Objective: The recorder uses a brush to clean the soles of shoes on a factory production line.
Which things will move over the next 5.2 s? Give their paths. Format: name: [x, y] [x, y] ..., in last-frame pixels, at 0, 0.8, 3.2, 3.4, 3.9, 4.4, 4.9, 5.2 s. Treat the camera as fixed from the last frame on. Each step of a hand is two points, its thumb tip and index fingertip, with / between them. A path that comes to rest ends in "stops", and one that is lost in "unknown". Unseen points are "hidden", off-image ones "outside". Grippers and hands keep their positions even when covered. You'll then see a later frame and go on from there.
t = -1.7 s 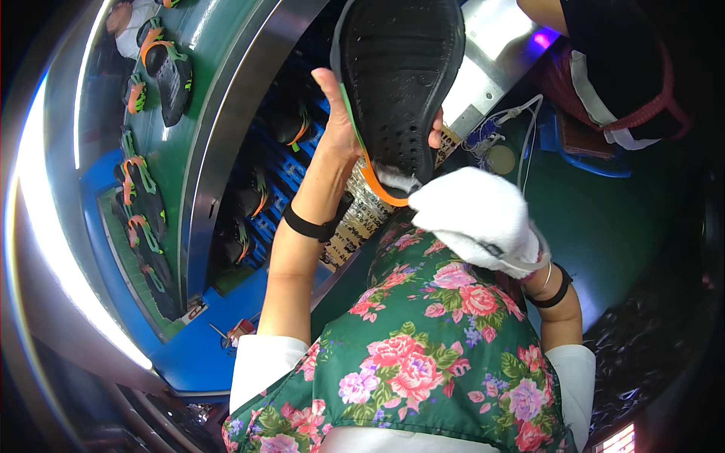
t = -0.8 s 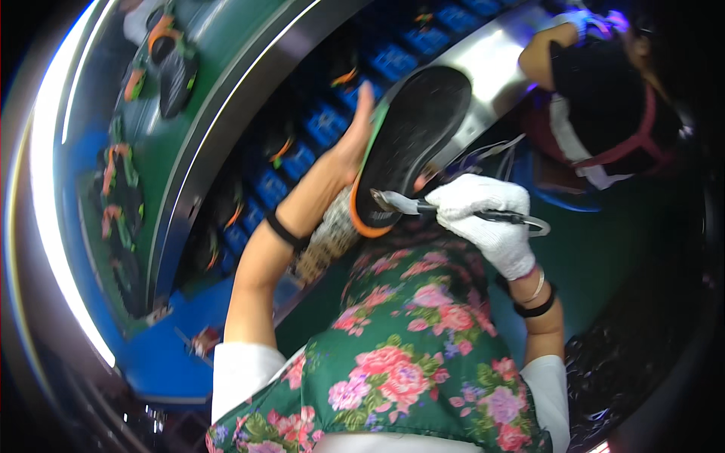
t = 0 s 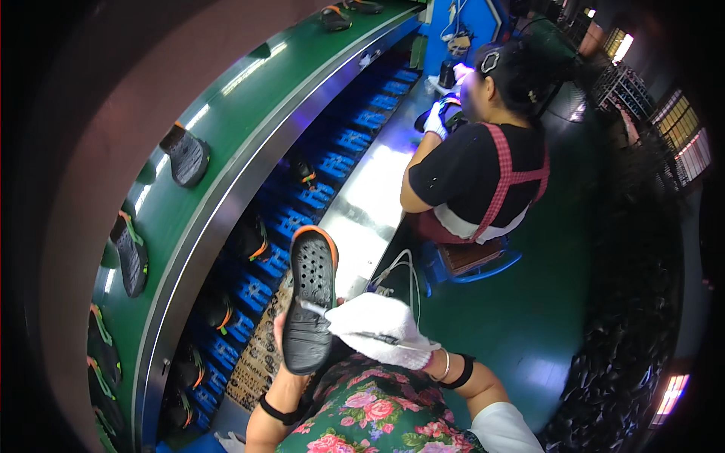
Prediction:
brush with attached tube: [335, 318] [303, 296] [331, 315] [329, 341] [333, 330] [339, 324] [335, 315] [339, 303]
black sole with orange rim: [310, 299] [321, 299] [287, 258] [293, 258] [328, 253] [357, 265] [343, 246] [340, 236]
left hand: [273, 308]/[316, 290] [297, 309]/[339, 295] [253, 266]/[305, 238] [258, 258]/[318, 239] [290, 250]/[341, 245] [317, 258]/[342, 262] [301, 242]/[343, 241] [301, 234]/[346, 232]
right hand: [344, 333]/[337, 323] [330, 321]/[313, 310] [347, 342]/[339, 338] [349, 349]/[342, 344] [357, 348]/[344, 343] [363, 350]/[351, 349] [358, 335]/[351, 331] [355, 320]/[351, 315]

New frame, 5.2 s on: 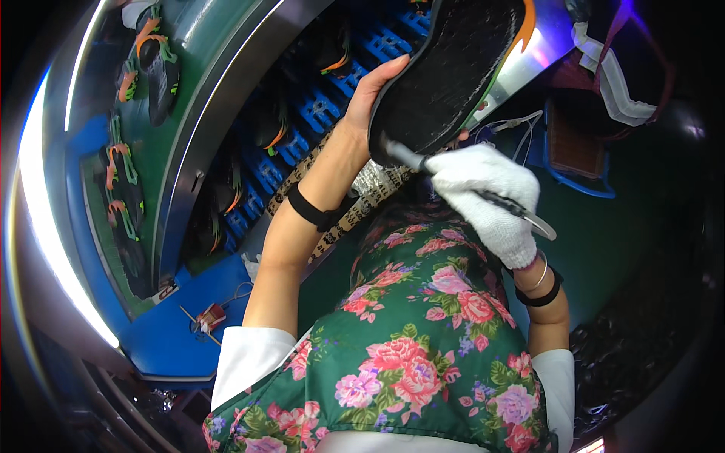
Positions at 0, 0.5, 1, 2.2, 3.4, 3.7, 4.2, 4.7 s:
brush with attached tube: [426, 165] [517, 60] [434, 184] [499, 89] [444, 102] [444, 97] [324, 148] [275, 129]
black sole with orange rim: [451, 74] [447, 115] [420, 76] hidden hidden hidden hidden hidden
black sole with orange rim: hidden hidden hidden hidden outside [307, 138] [347, 208] [301, 155]
left hand: [395, 53]/[460, 71] [414, 96]/[467, 112] [382, 64]/[445, 72] unknown
right hand: [440, 198]/[437, 190] [524, 96]/[514, 76] [449, 204]/[442, 190] [507, 99]/[505, 90] [449, 105]/[444, 95] [442, 111]/[438, 100] [345, 165]/[335, 148] [306, 156]/[290, 142]

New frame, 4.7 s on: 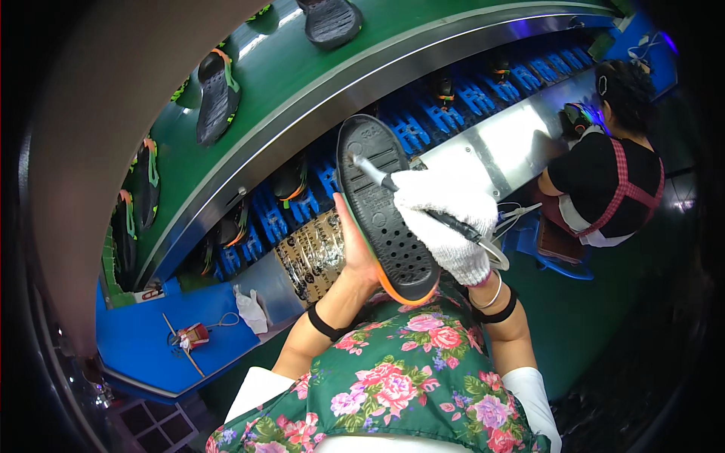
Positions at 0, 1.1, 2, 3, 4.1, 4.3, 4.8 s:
brush with attached tube: [391, 183] [414, 170] [419, 200] [418, 230] [421, 243] stops
black sole with orange rim: [385, 210] [403, 192] [390, 199] [387, 173] [394, 158] stops
left hand: [329, 196]/[387, 171] [348, 199]/[400, 181] [339, 194]/[406, 187] [313, 174]/[405, 180] [350, 164]/[406, 174] [343, 160]/[408, 177] [317, 162]/[415, 174]
right hand: [409, 212]/[405, 197] [423, 223]/[411, 206] [432, 247]/[423, 232] [435, 267]/[427, 255] [441, 268]/[436, 258] [443, 268]/[438, 257] [446, 272]/[442, 260]

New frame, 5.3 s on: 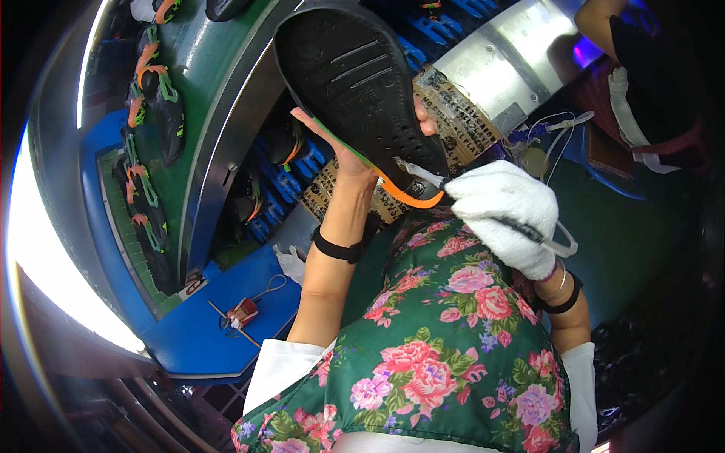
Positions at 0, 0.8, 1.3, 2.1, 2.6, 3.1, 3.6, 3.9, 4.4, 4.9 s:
brush with attached tube: [442, 182] [437, 208] [433, 194] [473, 112] [473, 137] [473, 104] [459, 112] [462, 128] [449, 135] [458, 150]
black sole with orange rim: [360, 104] [441, 110] [465, 133] [448, 118] [434, 125] [447, 126] [441, 126] [437, 115] [419, 87] [403, 83]
left hand: [279, 124]/[402, 96] [359, 73]/[453, 83] [454, 74]/[476, 113] [423, 101]/[457, 101] [370, 121]/[434, 108] [411, 122]/[476, 116] [405, 128]/[470, 122] [404, 111]/[474, 101] [386, 96]/[461, 80] [362, 86]/[443, 64]
right hand: [469, 215]/[465, 205] [471, 240]/[459, 237] [468, 230]/[448, 226] [494, 126]/[487, 115] [495, 169]/[484, 158] [493, 167]/[480, 147] [482, 176]/[467, 151] [484, 177]/[480, 166] [472, 187]/[455, 166] [486, 184]/[480, 180]

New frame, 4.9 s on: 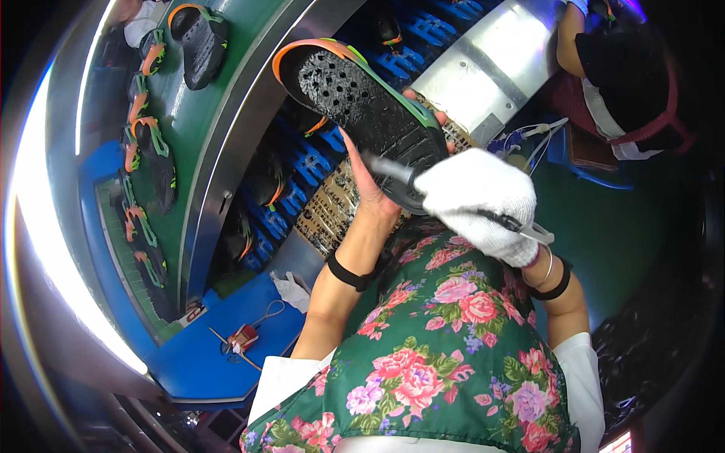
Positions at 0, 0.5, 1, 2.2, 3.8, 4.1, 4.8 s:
brush with attached tube: [413, 179] [407, 213] [421, 215] [409, 200] [456, 215] [532, 167] [570, 135]
black sole with orange rim: [368, 119] [366, 126] [386, 119] [435, 110] [410, 86] [403, 52] [428, 11]
left hand: [331, 126]/[405, 95] [326, 128]/[409, 101] [335, 119]/[417, 101] [369, 110]/[414, 107] [364, 77]/[431, 78] [347, 45]/[435, 38] [352, 0]/[468, 1]
right hand: [444, 206]/[435, 204] [433, 244]/[421, 241] [445, 230]/[442, 227] [434, 237]/[427, 231] [473, 209]/[472, 197] [557, 171]/[563, 160] [595, 146]/[605, 139]

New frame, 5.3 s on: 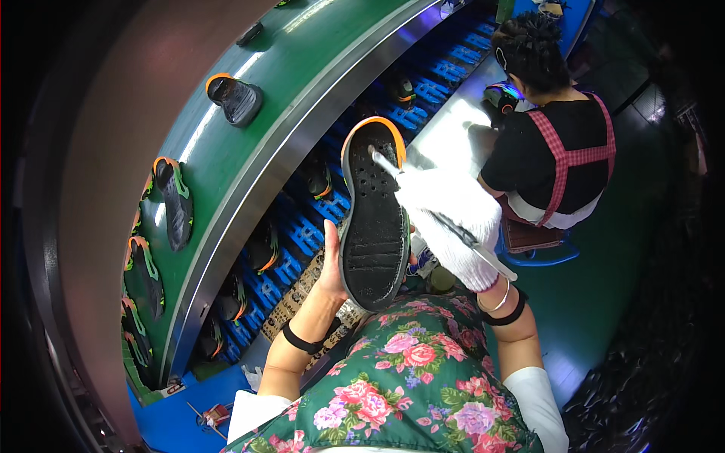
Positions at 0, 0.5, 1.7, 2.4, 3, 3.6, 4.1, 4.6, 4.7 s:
brush with attached tube: [401, 178] [400, 197] [428, 216] [428, 202] [423, 202] [406, 218] [339, 265] [329, 267] [319, 273]
black sole with orange rim: [375, 215] [377, 223] [324, 29] [233, 122] stops
black sole with orange rim: hidden hidden outside outside outside [315, 235] [354, 306] [330, 286] [324, 285]
left hand: [313, 219]/[394, 211] [325, 223]/[395, 227] [302, 46]/[337, 23] [394, 7]/outside [381, 11]/[376, 5] [258, 197]/[267, 188] [317, 271]/[361, 270] [296, 271]/[341, 262] [289, 273]/[331, 256]
right hand: [416, 208]/[409, 196] [409, 232]/[400, 225] [440, 220]/[435, 212] [434, 207]/[431, 202] [428, 206]/[423, 201] [413, 225]/[409, 220] [350, 278]/[343, 261] [344, 279]/[338, 262] [341, 282]/[330, 268]

